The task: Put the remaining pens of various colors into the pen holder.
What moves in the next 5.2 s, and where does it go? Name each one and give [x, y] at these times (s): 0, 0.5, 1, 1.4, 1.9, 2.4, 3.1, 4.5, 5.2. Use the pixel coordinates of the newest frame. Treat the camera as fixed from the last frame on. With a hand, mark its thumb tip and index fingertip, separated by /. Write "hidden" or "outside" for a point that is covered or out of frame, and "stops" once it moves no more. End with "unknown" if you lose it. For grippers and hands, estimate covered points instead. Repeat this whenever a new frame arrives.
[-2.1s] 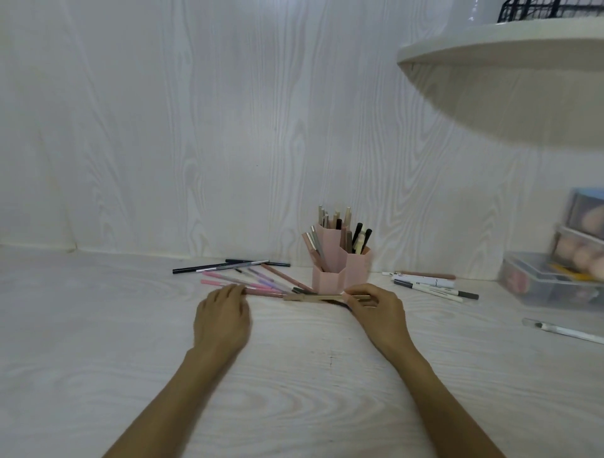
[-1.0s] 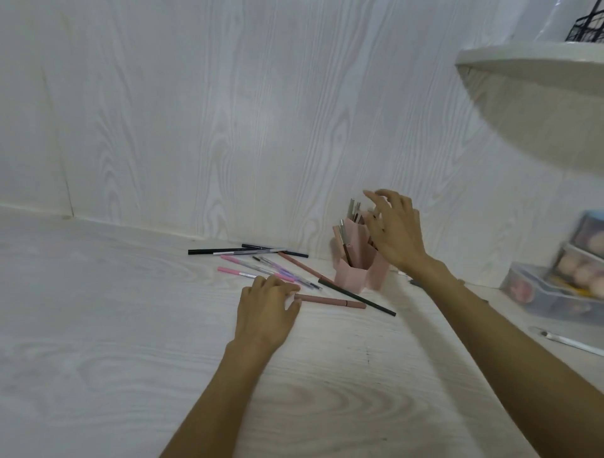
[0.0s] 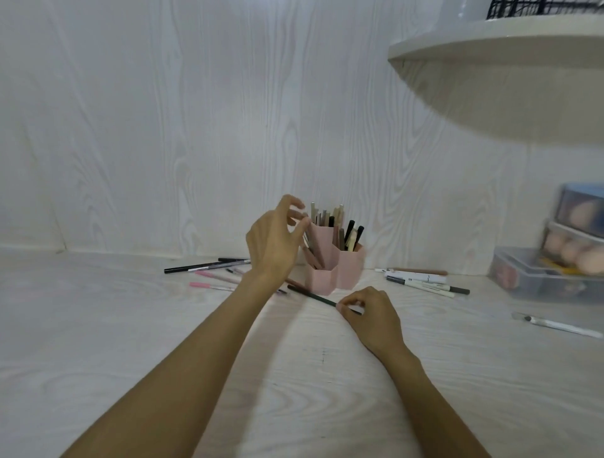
dark green pen: [323, 299] [328, 294] [364, 285] [363, 183] hidden hidden hidden hidden hidden
pink and silver pen: [225, 288] [225, 288] [284, 311] [290, 308] [287, 296] [223, 252] [252, 193] hidden hidden
pink and silver pen: [226, 280] [226, 280] [226, 280] [226, 280] [226, 280] [226, 280] [226, 280] [124, 360] [295, 167]
clear pinkish-purple pen: [261, 281] [261, 281] [261, 281] [261, 281] [261, 281] [261, 281] [313, 306] [321, 303] [314, 304]
clear lavender pen: [254, 280] [254, 280] [254, 280] [254, 280] [254, 280] [254, 280] [303, 307] [312, 304] [305, 308]
left hand: [307, 214]/[305, 207] [270, 237]/[258, 220] [251, 303]/[263, 295] [257, 305]/[250, 299] [254, 290]/[252, 294] [178, 244]/[181, 242] [208, 179]/[209, 177] [119, 317]/[95, 322] [282, 131]/[280, 118]
right hand: [338, 301]/[338, 301] [345, 292]/[342, 292] [383, 277]/[401, 269] [386, 172]/[409, 159] [328, 214]/[328, 207] [285, 295]/[291, 280] [340, 312]/[339, 307] [347, 310]/[341, 305] [339, 314]/[338, 309]

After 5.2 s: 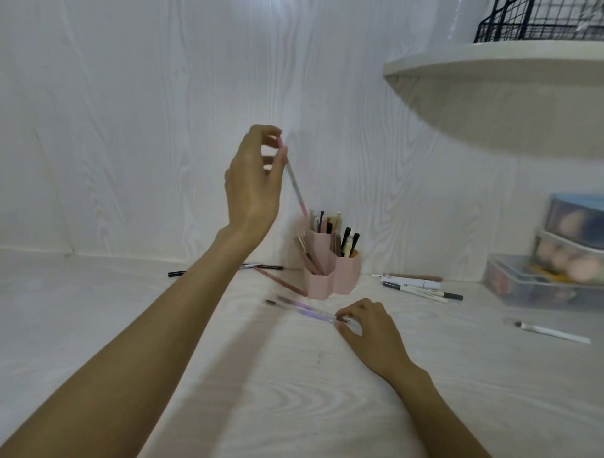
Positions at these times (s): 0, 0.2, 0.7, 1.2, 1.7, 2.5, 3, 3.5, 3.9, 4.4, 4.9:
pink and silver pen: [293, 179] [320, 197] hidden hidden hidden hidden hidden hidden hidden hidden hidden
clear pinkish-purple pen: [311, 309] [310, 310] [310, 311] [318, 301] [331, 196] hidden hidden hidden hidden hidden hidden
clear lavender pen: [302, 312] [302, 312] [302, 312] [301, 322] [284, 305] [177, 288] [217, 253] [318, 211] hidden hidden hidden
reddish-brown pen: [280, 280] [280, 280] [280, 280] [280, 280] [280, 280] [276, 277] [336, 309] [335, 308] [334, 308] [339, 299] [364, 177]
thin silver pen: [223, 271] [223, 271] [223, 271] [223, 271] [223, 271] [223, 271] [223, 271] [223, 271] [223, 271] [249, 296] [244, 307]
left hand: [282, 146]/[280, 134] [315, 172]/[313, 164] [314, 231]/[312, 205] [263, 309]/[268, 298] [262, 300]/[262, 302] [143, 286]/[139, 281] [189, 241]/[186, 233] [318, 196]/[318, 193] [285, 220]/[282, 207] [240, 297]/[249, 289] [222, 301]/[217, 297]
right hand: [336, 318]/[334, 314] [336, 318]/[333, 312] [337, 317]/[333, 312] [354, 290]/[352, 284] [340, 165]/[343, 165] [286, 282]/[274, 273] [349, 315]/[344, 305] [353, 310]/[353, 310] [352, 311]/[350, 310] [350, 302]/[351, 289] [367, 162]/[386, 139]

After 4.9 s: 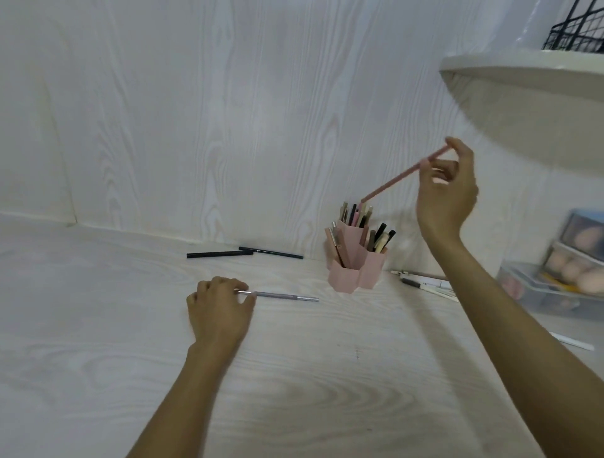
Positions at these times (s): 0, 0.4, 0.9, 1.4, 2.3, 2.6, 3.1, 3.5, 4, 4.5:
thin silver pen: [276, 296] [281, 290] [221, 247] [221, 237] [355, 204] hidden hidden hidden hidden hidden
slim navy pen: [271, 252] [271, 252] [267, 253] [321, 312] [364, 310] [362, 309] [250, 295] [172, 293] [367, 221] [377, 169]
thick black pen: [220, 254] [220, 254] [220, 254] [220, 254] [220, 254] [220, 254] [18, 277] [94, 290] [315, 304] [326, 308]
left hand: [252, 288]/[244, 283] [256, 284]/[260, 287] [191, 261]/[198, 257] [193, 254]/[195, 250] [357, 170]/[355, 169] [341, 216]/[338, 212] [40, 286]/outside [77, 286]/[82, 280] [300, 297]/[317, 285] [300, 295]/[298, 282]
right hand: [427, 160]/[449, 139] [356, 199]/[364, 203] [286, 258]/[287, 251] [333, 313]/[329, 312] [372, 311]/[369, 311] [371, 310]/[368, 311] [263, 292]/[261, 293] [202, 288]/[193, 289] [362, 234]/[370, 184] [372, 182]/[409, 127]

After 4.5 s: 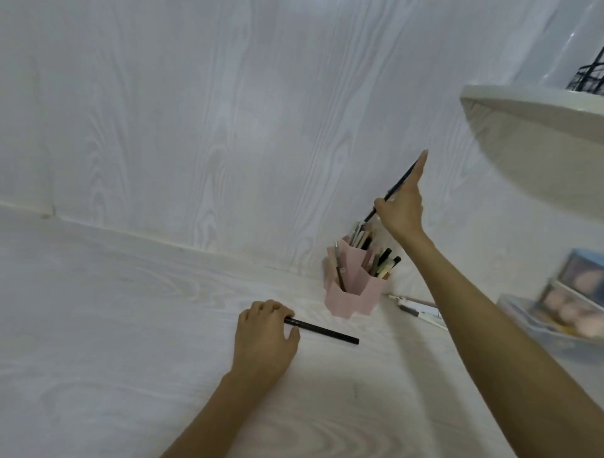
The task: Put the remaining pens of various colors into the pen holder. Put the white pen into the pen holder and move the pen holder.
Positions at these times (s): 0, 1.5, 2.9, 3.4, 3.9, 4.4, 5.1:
thick black pen: [321, 330] [330, 315] hidden hidden hidden hidden hidden
white pen with gray cap: [427, 319] [427, 319] [411, 348] [430, 360] [375, 325] [320, 286] [318, 296]
white pen with olive cap: hidden hidden hidden [448, 325] [477, 325] [449, 263] [386, 260]
left hand: [297, 318]/[295, 303] [306, 301]/[304, 297] [403, 273]/[405, 256] [409, 348]/[399, 328] [361, 321]/[360, 319] [305, 286]/[303, 282] [307, 284]/[294, 282]
right hand: [382, 203]/[427, 152] [425, 308]/[434, 294] [399, 340]/[393, 330] [444, 320]/[443, 314] [477, 327]/[472, 320] [471, 260]/[501, 246] [406, 333]/[410, 331]

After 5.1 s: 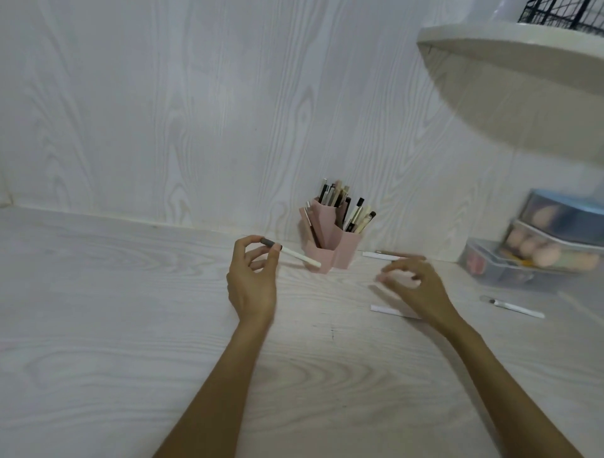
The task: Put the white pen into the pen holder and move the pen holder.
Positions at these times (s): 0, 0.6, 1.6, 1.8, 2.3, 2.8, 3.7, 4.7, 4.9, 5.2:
white pen with gray cap: [290, 252] [332, 219] [320, 240] stops
white marker pen: [399, 314] [371, 295] [403, 192] [353, 207] hidden hidden hidden hidden hidden hidden
white marker pen: [388, 257] [388, 257] [388, 257] [388, 257] [388, 257] [395, 261] [323, 284] [322, 268] [337, 228] [351, 198]
white pen with clear cap: [514, 308] [514, 308] [514, 308] [514, 308] [514, 308] [472, 297] [384, 227] [325, 224] stops
thin white pen: hidden hidden hidden hidden hidden hidden [389, 254] [398, 264] [398, 273] [397, 275]
left hand: [277, 242]/[265, 241] [329, 203]/[322, 197] [312, 237]/[309, 220] [314, 244]/[309, 217] [363, 260]/[364, 258] [386, 265]/[382, 254] [314, 289]/[315, 276] [320, 260]/[321, 261] [335, 215]/[326, 200] [363, 171]/[356, 163]
right hand: [375, 277]/[379, 275] [364, 285]/[357, 282] [417, 175]/[431, 168] [358, 184]/[363, 180] [441, 246]/[444, 232] [464, 290]/[468, 291] [373, 228]/[372, 226] [388, 269]/[386, 260] [390, 276]/[382, 267] [388, 277]/[380, 270]

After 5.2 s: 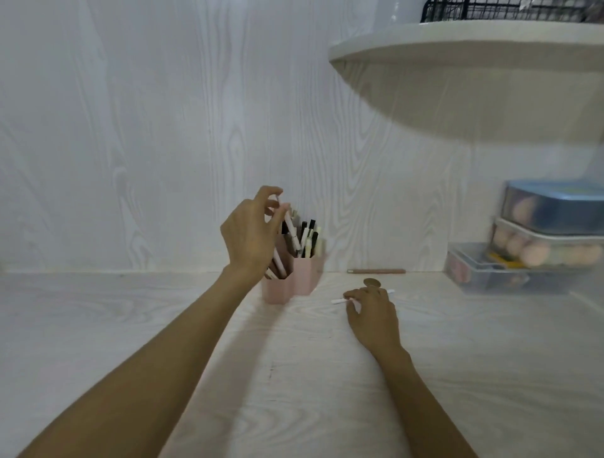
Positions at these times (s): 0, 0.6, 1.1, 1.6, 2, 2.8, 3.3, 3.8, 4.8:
white marker pen: [290, 225] [292, 250] [292, 250] hidden hidden hidden hidden hidden hidden
thin white pen: [363, 297] [393, 297] [394, 295] [350, 309] [312, 212] hidden hidden hidden hidden
brown pen with silver tip: [377, 271] [379, 271] [349, 297] [266, 331] [260, 327] [255, 308] [307, 214] [299, 192] hidden
left hand: [286, 198]/[281, 191] [363, 267]/[368, 261] [328, 297]/[332, 293] [236, 335]/[240, 329] [223, 327]/[221, 324] [226, 292]/[228, 288] [298, 194]/[298, 193] [295, 153]/[297, 146] [282, 294]/[242, 262]
right hand: [351, 299]/[346, 292] [377, 301]/[368, 289] [377, 298]/[374, 286] [355, 300]/[358, 301] [323, 183]/[327, 161] [336, 317]/[348, 302] [335, 315]/[348, 299] [336, 314]/[347, 299] [312, 295]/[336, 266]

